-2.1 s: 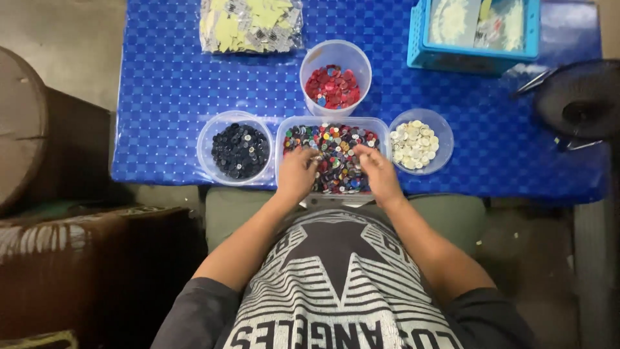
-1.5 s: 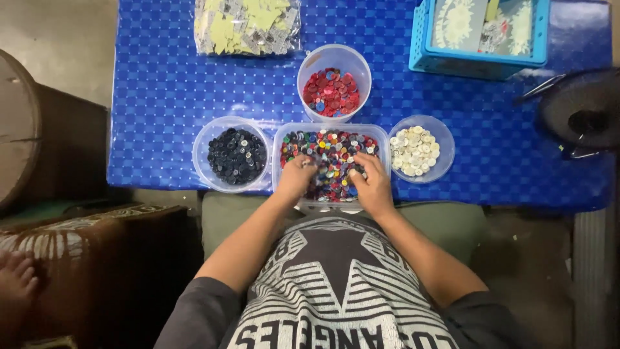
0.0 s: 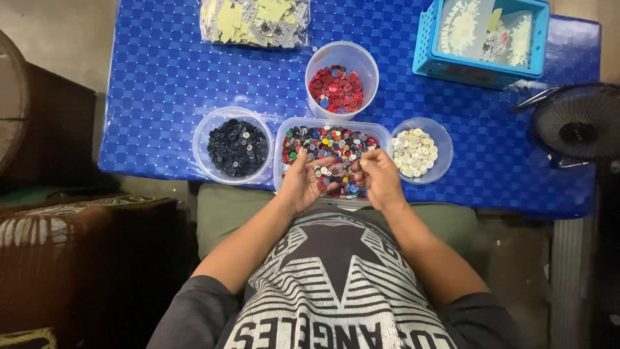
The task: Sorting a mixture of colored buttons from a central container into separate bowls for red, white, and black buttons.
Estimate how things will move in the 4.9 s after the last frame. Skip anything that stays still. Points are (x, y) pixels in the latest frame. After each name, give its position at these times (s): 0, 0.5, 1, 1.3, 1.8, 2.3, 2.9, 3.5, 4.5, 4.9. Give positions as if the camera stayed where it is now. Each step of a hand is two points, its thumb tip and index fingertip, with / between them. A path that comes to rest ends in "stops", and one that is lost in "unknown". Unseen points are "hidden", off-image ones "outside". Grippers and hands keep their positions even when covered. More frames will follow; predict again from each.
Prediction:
white button: hidden hidden hidden hidden hidden hidden hidden (321, 165) (403, 152) hidden
left hand: (301, 150)/(333, 160) (299, 152)/(330, 159) (301, 153)/(331, 155) (295, 149)/(330, 153) (293, 150)/(329, 153) (289, 152)/(324, 156) (319, 157)/(323, 164) (290, 150)/(327, 155) (302, 155)/(335, 161) (301, 154)/(336, 162)
right hand: (361, 161)/(364, 158) (338, 171)/(343, 174) (335, 173)/(343, 169) (342, 169)/(342, 171) (337, 170)/(339, 174) (378, 153)/(350, 154) (326, 128)/(311, 130) (354, 173)/(354, 161) (401, 160)/(400, 156) (339, 170)/(341, 172)

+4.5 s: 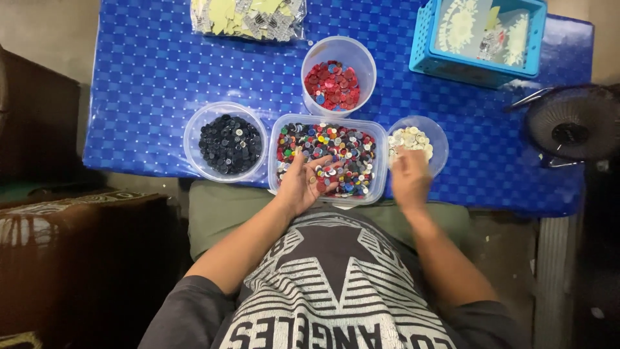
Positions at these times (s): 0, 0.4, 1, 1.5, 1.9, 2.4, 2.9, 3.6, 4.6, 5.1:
white button: hidden (329, 174) (370, 159) hidden hidden hidden hidden hidden hidden hidden
left hand: (297, 152)/(331, 158) (297, 152)/(332, 160) (295, 150)/(332, 158) (295, 152)/(330, 158) (296, 154)/(328, 161) (299, 148)/(326, 158) (329, 167)/(330, 161) (335, 179)/(329, 170) (329, 172)/(330, 172) (325, 167)/(327, 170)
right hand: (398, 159)/(396, 155) (335, 168)/(337, 170) (375, 159)/(370, 151) (333, 175)/(331, 167) (325, 176)/(333, 174) (345, 167)/(346, 164) (343, 168)/(343, 163) (337, 170)/(339, 167) stops

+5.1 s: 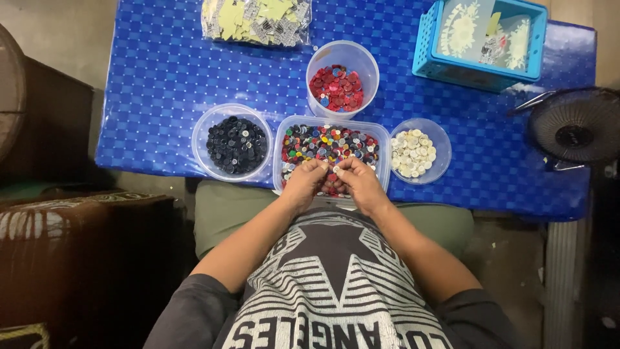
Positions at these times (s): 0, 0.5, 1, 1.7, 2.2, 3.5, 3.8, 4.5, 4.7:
white button: (336, 169) (348, 170) (352, 168) (414, 158) hidden hidden hidden hidden hidden
left hand: (327, 167)/(329, 170) (332, 169)/(330, 171) (326, 166)/(330, 159) (313, 163)/(314, 155) (310, 167)/(310, 157) (309, 165)/(312, 156) (305, 161)/(305, 152) (319, 168)/(312, 166) (261, 144)/(263, 143)
right hand: (337, 171)/(337, 167) (338, 174)/(336, 168) (351, 168)/(349, 161) (418, 155)/(416, 144) (382, 164)/(373, 157) (432, 146)/(434, 146) (385, 162)/(384, 157) (336, 169)/(332, 163) (355, 158)/(353, 153)

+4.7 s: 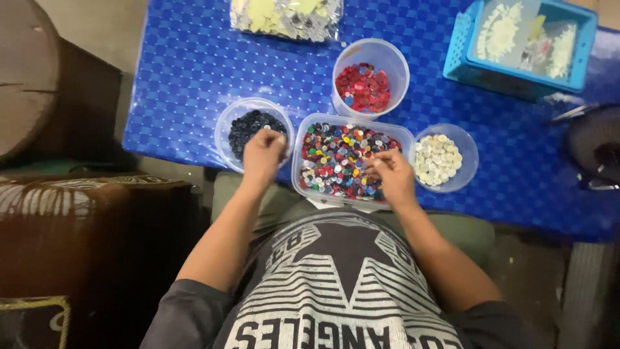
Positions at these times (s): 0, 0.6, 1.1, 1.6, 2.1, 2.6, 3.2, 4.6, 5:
handful of mixed buttons: hidden hidden hidden (344, 161) (346, 171) (344, 175) (347, 176) (346, 180) (344, 181)
left hand: (282, 141)/(283, 140) (285, 150)/(287, 139) (357, 176)/(365, 147) (341, 149)/(343, 151) (322, 143)/(355, 148) (321, 149)/(351, 155) (322, 147)/(352, 151) (327, 148)/(357, 157) (361, 173)/(358, 171)
right hand: (375, 161)/(375, 156) (385, 164)/(385, 160) (379, 175)/(378, 167) (373, 177)/(375, 169) (371, 175)/(370, 171) (353, 181)/(355, 174) (375, 170)/(374, 168) (371, 172)/(371, 171) (369, 171)/(368, 171)

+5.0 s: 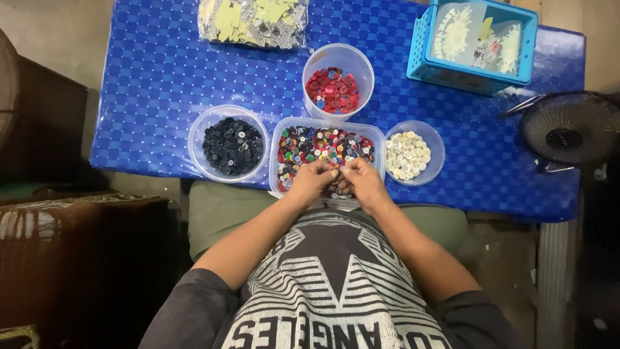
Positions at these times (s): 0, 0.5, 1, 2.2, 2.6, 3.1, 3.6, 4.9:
left hand: (337, 173)/(334, 171) (334, 168)/(329, 177) (294, 150)/(328, 159) (296, 150)/(330, 160) (301, 148)/(335, 160) (335, 171)/(333, 171) (332, 167)/(325, 170) (288, 142)/(327, 153)
right hand: (344, 170)/(344, 170) (336, 175)/(335, 169) (331, 166)/(332, 165) (334, 171)/(332, 164) (322, 179)/(326, 176) (336, 174)/(335, 175) (349, 166)/(343, 168) (376, 196)/(356, 179)

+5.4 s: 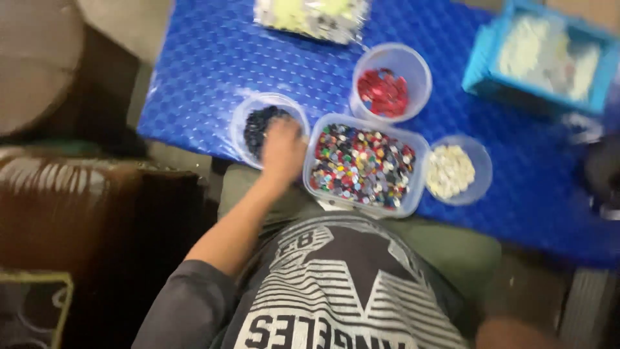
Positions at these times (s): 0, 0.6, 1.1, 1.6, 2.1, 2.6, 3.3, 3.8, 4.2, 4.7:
left hand: (302, 141)/(296, 129) (332, 148)/(338, 136) (333, 136)/(351, 149) (322, 141)/(354, 153) (331, 144)/(351, 149) (354, 166)/(357, 153) (321, 141)/(356, 156) (292, 128)/(301, 130) (336, 174)/(326, 160) (341, 156)/(342, 154)

